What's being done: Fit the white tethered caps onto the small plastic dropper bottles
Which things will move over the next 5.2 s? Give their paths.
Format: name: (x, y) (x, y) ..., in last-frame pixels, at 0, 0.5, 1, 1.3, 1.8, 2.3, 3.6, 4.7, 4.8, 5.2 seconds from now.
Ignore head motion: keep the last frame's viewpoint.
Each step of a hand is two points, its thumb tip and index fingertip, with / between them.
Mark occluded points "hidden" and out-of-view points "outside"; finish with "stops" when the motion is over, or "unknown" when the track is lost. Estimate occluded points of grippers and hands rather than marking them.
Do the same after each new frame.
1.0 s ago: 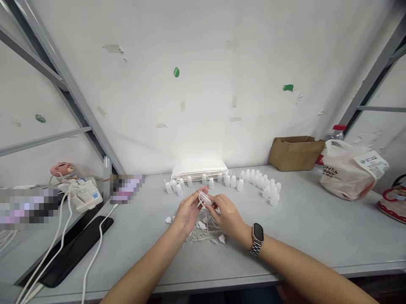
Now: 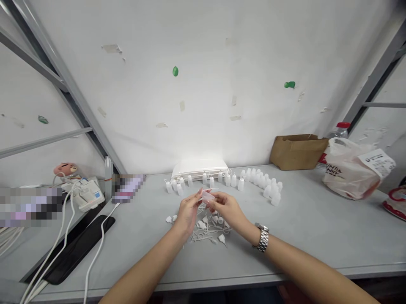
small translucent dropper bottle: (208, 198) (208, 198) (207, 198) (208, 198) (206, 201) (212, 194) (207, 199) (220, 183) (220, 183) (219, 187)
white plastic tether strap: (205, 192) (205, 192) (206, 190) (206, 188) (203, 196) (207, 187) (206, 204) (210, 183) (210, 183) (208, 187)
white needle-tip cap: hidden hidden hidden hidden hidden hidden hidden (203, 217) (202, 216) (200, 201)
left hand: (202, 190)/(208, 192) (202, 193)/(208, 192) (202, 193)/(208, 189) (203, 193)/(207, 191) (204, 193)/(210, 197) (194, 186)/(197, 182) (203, 191)/(209, 198) (206, 220)/(208, 217) (204, 219)/(206, 217) (203, 203)/(203, 200)
right hand: (207, 199)/(206, 200) (208, 199)/(208, 206) (208, 198)/(209, 209) (207, 201)/(206, 201) (208, 200)/(210, 212) (213, 193)/(208, 201) (208, 201)/(209, 208) (225, 183)/(220, 188) (225, 183)/(219, 188) (223, 185)/(217, 192)

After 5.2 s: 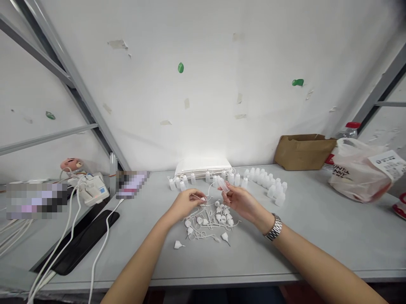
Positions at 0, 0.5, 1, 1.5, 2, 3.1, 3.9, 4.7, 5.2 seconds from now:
small translucent dropper bottle: (223, 185) (216, 189) (214, 194) (214, 195) (216, 196) (216, 197) (218, 198) (225, 192) (228, 190)
white plastic tether strap: (212, 185) (210, 194) (208, 199) (209, 185) (210, 204) (212, 188) (213, 204) (216, 198) (215, 193)
white needle-tip cap: (203, 199) (198, 191) (205, 195) (206, 195) (207, 196) (209, 198) (210, 200) (219, 193) (220, 190)
left hand: (207, 201)/(206, 198) (203, 193)/(202, 189) (208, 198)/(209, 187) (207, 194)/(206, 202) (206, 196)/(205, 207) (209, 198)/(209, 208) (208, 199)/(208, 210) (212, 203)/(211, 195) (211, 195)/(215, 194)
right hand: (227, 183)/(221, 190) (220, 190)/(219, 197) (218, 194)/(216, 190) (218, 197)/(214, 192) (220, 189)/(221, 201) (220, 189)/(220, 203) (221, 191)/(224, 205) (227, 182)/(236, 203) (228, 182)/(233, 201)

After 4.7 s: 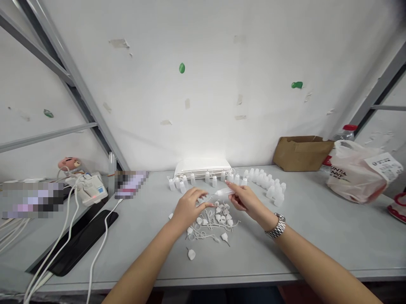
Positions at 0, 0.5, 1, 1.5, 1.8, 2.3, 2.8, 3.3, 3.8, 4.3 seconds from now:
small translucent dropper bottle: (225, 193) (228, 191) (220, 193) (217, 197) (216, 198) (216, 199) (216, 199) (217, 195) (220, 191) (217, 197)
white plastic tether strap: (216, 198) (215, 193) (208, 191) (206, 192) (206, 193) (206, 193) (207, 192) (207, 188) (210, 185) (208, 189)
white needle-tip cap: (219, 193) (220, 190) (213, 194) (210, 197) (210, 197) (209, 198) (209, 197) (211, 194) (213, 191) (211, 194)
left hand: (212, 203)/(211, 195) (211, 195)/(215, 194) (203, 193)/(207, 190) (203, 195)/(207, 192) (203, 195)/(206, 192) (203, 195)/(207, 192) (205, 193)/(210, 191) (206, 189)/(210, 188) (192, 181)/(202, 206) (207, 190)/(207, 205)
right hand: (227, 182)/(236, 203) (228, 182)/(233, 201) (225, 184)/(230, 202) (219, 193)/(228, 206) (220, 193)/(227, 205) (219, 196)/(228, 207) (217, 197)/(225, 207) (220, 192)/(227, 203) (224, 188)/(232, 203) (220, 194)/(227, 205)

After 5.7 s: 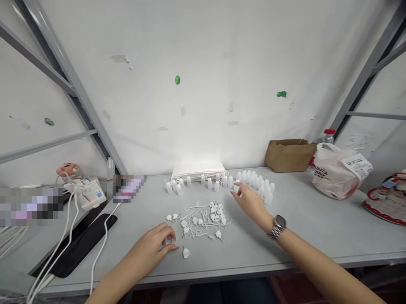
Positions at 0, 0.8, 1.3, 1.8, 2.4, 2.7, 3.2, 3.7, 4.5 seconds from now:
small translucent dropper bottle: (268, 199) (269, 201) (222, 202) (209, 193) (207, 198) stops
white plastic tether strap: hidden (184, 236) (192, 227) (196, 185) (203, 189) stops
left hand: (176, 243)/(175, 243) (180, 237)/(181, 236) (186, 225)/(188, 229) (195, 185)/(194, 187) (200, 191)/(196, 191) (200, 191)/(201, 187) (201, 190)/(205, 190) (201, 191)/(206, 191) (202, 191)/(208, 193)
right hand: (234, 192)/(235, 185) (262, 202)/(270, 209) (218, 206)/(225, 208) (208, 196)/(209, 198) (206, 200)/(205, 198) (207, 200)/(207, 196) (207, 201)/(207, 196) (205, 200)/(205, 199) (206, 194)/(208, 207)

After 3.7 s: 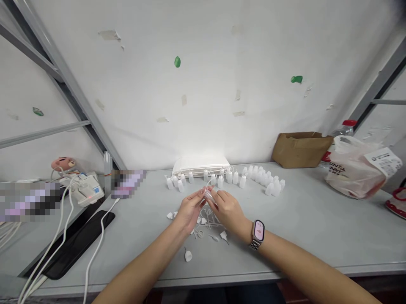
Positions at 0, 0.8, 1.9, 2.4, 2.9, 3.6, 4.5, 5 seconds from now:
white plastic tether strap: (207, 185) (206, 185) (206, 185) (206, 188) (207, 185) (205, 188) (203, 192) (204, 197)
right hand: (208, 199)/(208, 197) (210, 192)/(212, 206) (210, 195)/(208, 199) (209, 199)/(210, 204) (209, 195)/(208, 199) (209, 197)/(210, 208) (213, 193)/(212, 202) (211, 202)/(209, 199)

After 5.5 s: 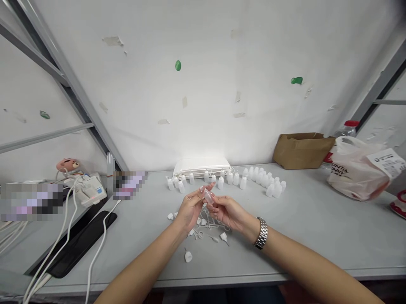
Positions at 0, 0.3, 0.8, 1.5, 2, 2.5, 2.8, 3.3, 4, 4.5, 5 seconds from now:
small translucent dropper bottle: (208, 198) (208, 195) (209, 194) (209, 194) (215, 184) (211, 194) stops
white plastic tether strap: (204, 192) (204, 188) (203, 188) (203, 192) (210, 182) (206, 193) (202, 203) (206, 184) (206, 196) (207, 201) (206, 200)
white needle-tip cap: (188, 256) (188, 256) (188, 256) (190, 250) (197, 180) (201, 191) (201, 194) (203, 194) stops
left hand: (205, 188)/(212, 187) (202, 185)/(210, 185) (194, 186)/(197, 182) (191, 251)/(196, 249) (199, 182)/(199, 181) (202, 189)/(202, 189) (202, 190)/(202, 198) (205, 192)/(204, 199) (205, 195)/(205, 198) (201, 196)/(205, 200) (198, 197)/(206, 199)
right hand: (211, 195)/(212, 202) (213, 193)/(209, 201) (210, 195)/(209, 201) (211, 195)/(210, 204) (219, 187)/(215, 193) (213, 197)/(211, 194) (216, 199)/(211, 193) (218, 188)/(216, 206) (216, 189)/(215, 194) (215, 194)/(213, 192) (214, 196)/(213, 195)

